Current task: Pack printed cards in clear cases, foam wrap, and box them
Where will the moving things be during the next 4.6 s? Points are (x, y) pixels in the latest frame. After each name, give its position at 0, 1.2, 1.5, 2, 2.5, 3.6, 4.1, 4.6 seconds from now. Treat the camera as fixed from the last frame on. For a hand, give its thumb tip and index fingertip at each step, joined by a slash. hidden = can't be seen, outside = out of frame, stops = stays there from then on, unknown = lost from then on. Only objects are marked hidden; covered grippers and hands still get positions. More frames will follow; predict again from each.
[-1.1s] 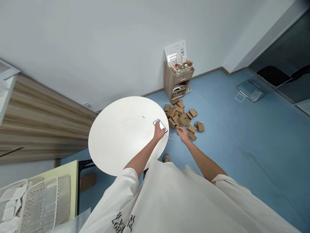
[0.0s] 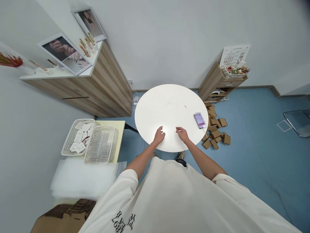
clear plastic case: hidden hidden (109, 146) (110, 144) (116, 135) (170, 129) stops
left hand: (165, 133)/(163, 127) (109, 150)/(107, 143) (99, 154)/(99, 145) (100, 152)/(100, 143) (105, 138)/(106, 133) (168, 132)/(166, 128) (168, 129)/(166, 124) (167, 127)/(166, 125)
right hand: (177, 131)/(176, 129) (124, 138)/(122, 137) (106, 145)/(106, 145) (104, 145)/(106, 143) (110, 134)/(112, 134) (175, 129)/(174, 126) (175, 128)/(173, 126) (174, 126)/(172, 128)

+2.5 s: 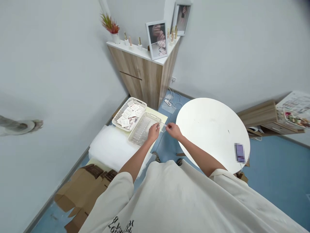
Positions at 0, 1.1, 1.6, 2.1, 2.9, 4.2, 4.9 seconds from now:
clear plastic case: (162, 128) (205, 145) (206, 145) (207, 145) (206, 144) (206, 144) (208, 141)
left hand: (159, 127)/(160, 123) (208, 149)/(206, 143) (211, 146)/(210, 141) (210, 144)/(209, 141) (211, 143)/(210, 142) (204, 144)/(204, 141) (172, 131)/(172, 129)
right hand: (166, 127)/(166, 127) (216, 150)/(215, 145) (218, 149)/(216, 146) (218, 147)/(215, 147) (217, 149)/(215, 148) (219, 148)/(215, 145) (185, 133)/(181, 131)

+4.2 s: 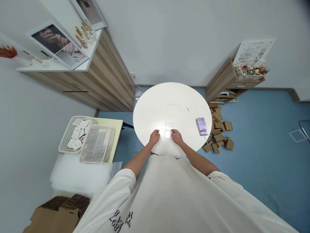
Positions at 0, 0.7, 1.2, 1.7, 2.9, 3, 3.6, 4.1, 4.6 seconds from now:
white card with red pattern: hidden hidden hidden hidden hidden (68, 140) (108, 126) (154, 128) (170, 135)
left hand: (159, 135)/(160, 131) (117, 137)/(117, 134) (76, 138)/(78, 136) (76, 137)/(75, 132) (68, 139)/(71, 138) (64, 139)/(67, 138) (106, 128)/(106, 129) (152, 129)/(150, 130) (165, 137)/(165, 134)
right hand: (173, 133)/(171, 130) (130, 133)/(128, 133) (98, 136)/(96, 136) (95, 133)/(94, 134) (93, 136)/(92, 136) (91, 137)/(91, 137) (113, 128)/(113, 127) (156, 131)/(158, 130) (174, 137)/(173, 137)

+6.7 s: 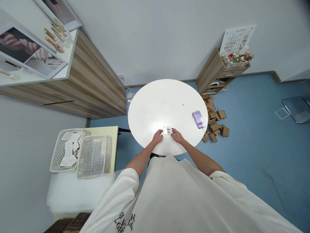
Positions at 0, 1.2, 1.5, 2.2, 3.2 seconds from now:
clear plastic case: (167, 131) (146, 128) stops
white card with red pattern: (168, 131) (146, 128) stops
white foam wrap sheet: hidden hidden hidden (74, 199) (64, 207)
left hand: (162, 136)/(164, 131) (143, 141)/(145, 134) (141, 141)/(142, 136) (142, 160)/(143, 150) (102, 202)/(101, 193)
right hand: (172, 134)/(172, 128) (150, 139)/(147, 131) (149, 139)/(146, 131) (155, 152)/(153, 144) (112, 192)/(111, 187)

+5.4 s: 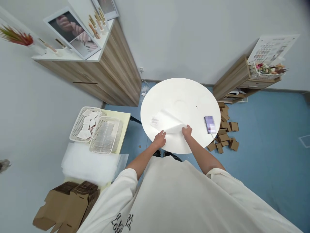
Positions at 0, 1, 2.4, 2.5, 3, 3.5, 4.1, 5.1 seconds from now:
clear plastic case: (155, 121) (155, 121) (175, 125) (176, 125) (175, 125) (176, 123) (176, 125) hidden
white card with red pattern: (155, 121) (155, 121) hidden hidden hidden (176, 124) hidden hidden
white foam wrap sheet: (168, 123) (173, 118) (176, 118) (176, 118) (176, 118) (175, 118) (176, 121) (173, 124)
left hand: (165, 139)/(166, 133) (161, 132)/(163, 127) (176, 126)/(180, 122) (176, 127)/(179, 122) (175, 127)/(179, 122) (174, 120)/(175, 118) (172, 127)/(176, 123) (170, 132)/(172, 129)

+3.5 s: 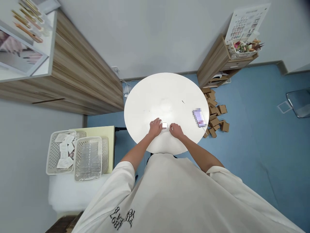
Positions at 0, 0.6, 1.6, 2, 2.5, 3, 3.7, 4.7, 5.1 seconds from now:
white foam wrap sheet: (163, 120) (164, 123) (161, 127) (162, 122) (162, 124) (160, 125) (156, 124) (156, 125) (158, 123)
left hand: (161, 124)/(162, 120) (161, 131)/(165, 125) (160, 136)/(161, 133) (160, 129)/(161, 124) (159, 132)/(160, 124) (156, 137)/(159, 129) (155, 140)/(161, 132) (153, 131)/(150, 130) (157, 131)/(157, 130)
right hand: (171, 128)/(170, 128) (170, 122)/(170, 123) (166, 135)/(164, 133) (165, 125)/(164, 124) (169, 125)/(172, 121) (169, 128)/(172, 127) (165, 131)/(165, 128) (161, 130)/(162, 127) (162, 130)/(162, 127)

